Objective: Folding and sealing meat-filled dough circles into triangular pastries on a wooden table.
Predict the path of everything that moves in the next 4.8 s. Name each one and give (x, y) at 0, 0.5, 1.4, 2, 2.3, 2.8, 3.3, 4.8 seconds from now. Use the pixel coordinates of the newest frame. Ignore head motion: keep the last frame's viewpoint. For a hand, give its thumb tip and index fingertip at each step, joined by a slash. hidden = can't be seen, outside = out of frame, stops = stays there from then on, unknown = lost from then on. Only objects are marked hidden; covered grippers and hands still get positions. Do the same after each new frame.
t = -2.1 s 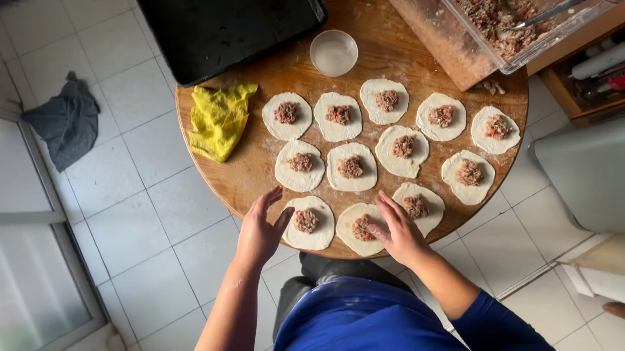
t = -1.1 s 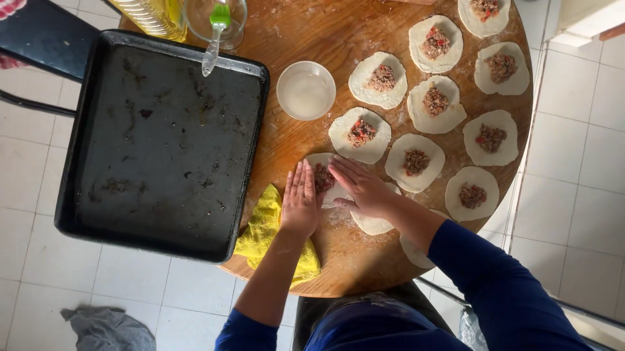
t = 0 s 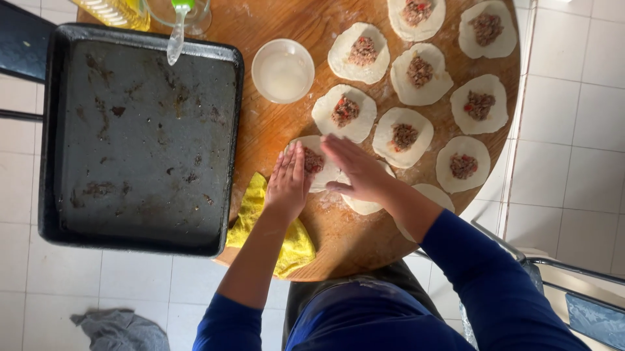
left hand: (313, 176)/(299, 147) (371, 200)/(367, 172) (405, 235)/(402, 202) (424, 226)/(415, 197) (424, 228)/(410, 197) (420, 196)/(403, 165) (402, 160)/(398, 129) (347, 138)/(338, 103)
right hand: (326, 190)/(320, 145) (374, 214)/(382, 178) (427, 229)/(440, 192) (429, 238)/(429, 195) (428, 236)/(422, 193) (425, 193)/(431, 152) (405, 165)/(414, 131) (349, 141)/(357, 101)

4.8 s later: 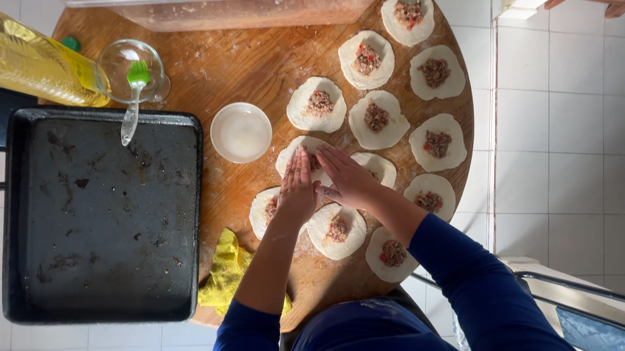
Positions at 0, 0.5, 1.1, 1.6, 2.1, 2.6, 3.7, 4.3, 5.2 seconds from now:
left hand: (316, 182)/(303, 151) (318, 174)/(304, 144) (338, 252)/(331, 222) (426, 245)/(397, 211) (442, 222)/(409, 202) (444, 217)/(412, 197) (478, 155)/(429, 160) (416, 141)/(374, 136) (347, 137)/(313, 133)
right hand: (317, 188)/(321, 149) (316, 188)/(310, 153) (343, 264)/(335, 224) (430, 222)/(438, 191) (439, 226)/(431, 196) (444, 216)/(438, 186) (459, 155)/(436, 149) (407, 149)/(380, 129) (353, 137)/(330, 109)

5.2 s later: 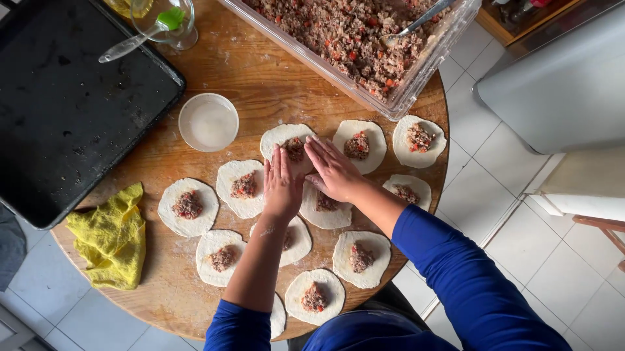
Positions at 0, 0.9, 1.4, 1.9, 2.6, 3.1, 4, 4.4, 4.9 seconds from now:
left hand: (304, 175)/(281, 147) (299, 163)/(287, 131) (296, 159)/(286, 132) (368, 182)/(337, 151) (365, 180)/(339, 152) (350, 178)/(340, 152) (420, 229)/(392, 199) (422, 231)/(389, 196) (426, 223)/(389, 187)
right hand: (308, 178)/(307, 142) (306, 182)/(304, 143) (301, 185)/(293, 143) (366, 176)/(369, 138) (362, 177)/(348, 153) (364, 190)/(350, 164) (407, 225)/(404, 196) (412, 224)/(406, 197) (412, 209)/(409, 177)

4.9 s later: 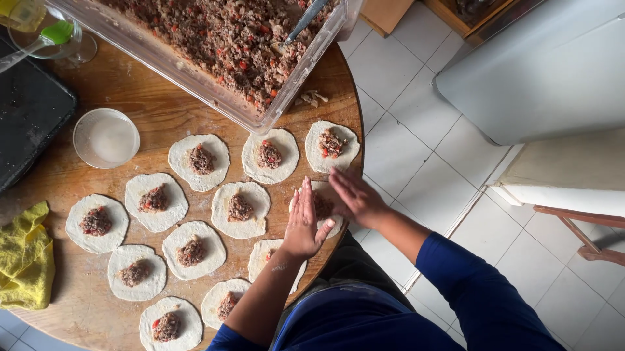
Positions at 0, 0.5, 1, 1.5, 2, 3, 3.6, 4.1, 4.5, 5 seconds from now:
left hand: (335, 222)/(306, 184) (340, 168)/(310, 134) (335, 166)/(309, 136) (319, 206)/(287, 179) (272, 279)/(247, 259) (125, 303)/(111, 296) (142, 270)/(125, 251) (140, 260)/(129, 225) (152, 247)/(140, 216) (147, 243)/(125, 212)
right hand: (333, 210)/(330, 176) (331, 167)/(332, 130) (332, 174)/(328, 139) (329, 157)/(326, 129) (312, 99)/(298, 99) (215, 170)/(208, 160) (167, 251)/(155, 225) (160, 248)/(158, 218) (159, 248)/(152, 217) (149, 248)/(147, 215)

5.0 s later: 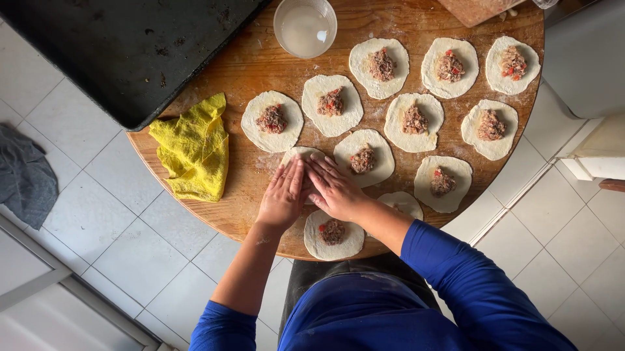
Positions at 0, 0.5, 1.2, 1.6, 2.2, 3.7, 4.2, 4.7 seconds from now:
left hand: (307, 188)/(293, 157) (302, 188)/(296, 156) (316, 197)/(304, 160) (369, 194)/(362, 161) (353, 185)/(355, 154) (435, 217)/(425, 197) (413, 243)/(401, 231) (348, 264)/(336, 255)
right hand: (310, 193)/(308, 160) (304, 217)/(303, 177) (324, 208)/(332, 167) (375, 185)/(374, 156) (371, 194)/(372, 166) outside (472, 35)/(461, 29) outside

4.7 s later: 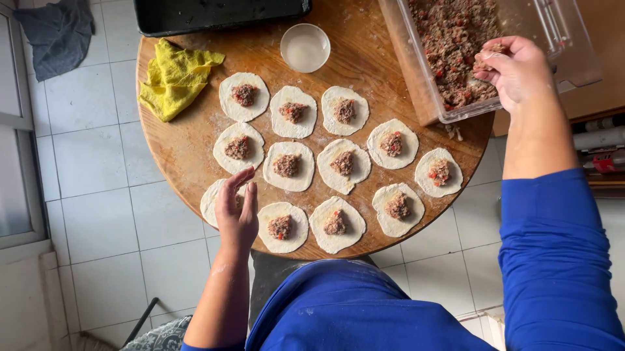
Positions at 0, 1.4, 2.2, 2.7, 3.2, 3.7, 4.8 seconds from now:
pinch of minced meat filling: (487, 58) (312, 190) hidden hidden hidden hidden hidden
left hand: (253, 185)/(248, 172) (226, 173)/(224, 163) (250, 181)/(252, 163) (257, 200)/(259, 167) (293, 218)/(299, 184) (318, 231)/(326, 195) (340, 189)/(338, 163)
right hand: (481, 54)/(487, 49) (315, 196)/(314, 192) (253, 207)/(262, 176) (248, 199)/(264, 168) (296, 211)/(314, 187) (308, 225)/(327, 199) (474, 103)/(480, 95)

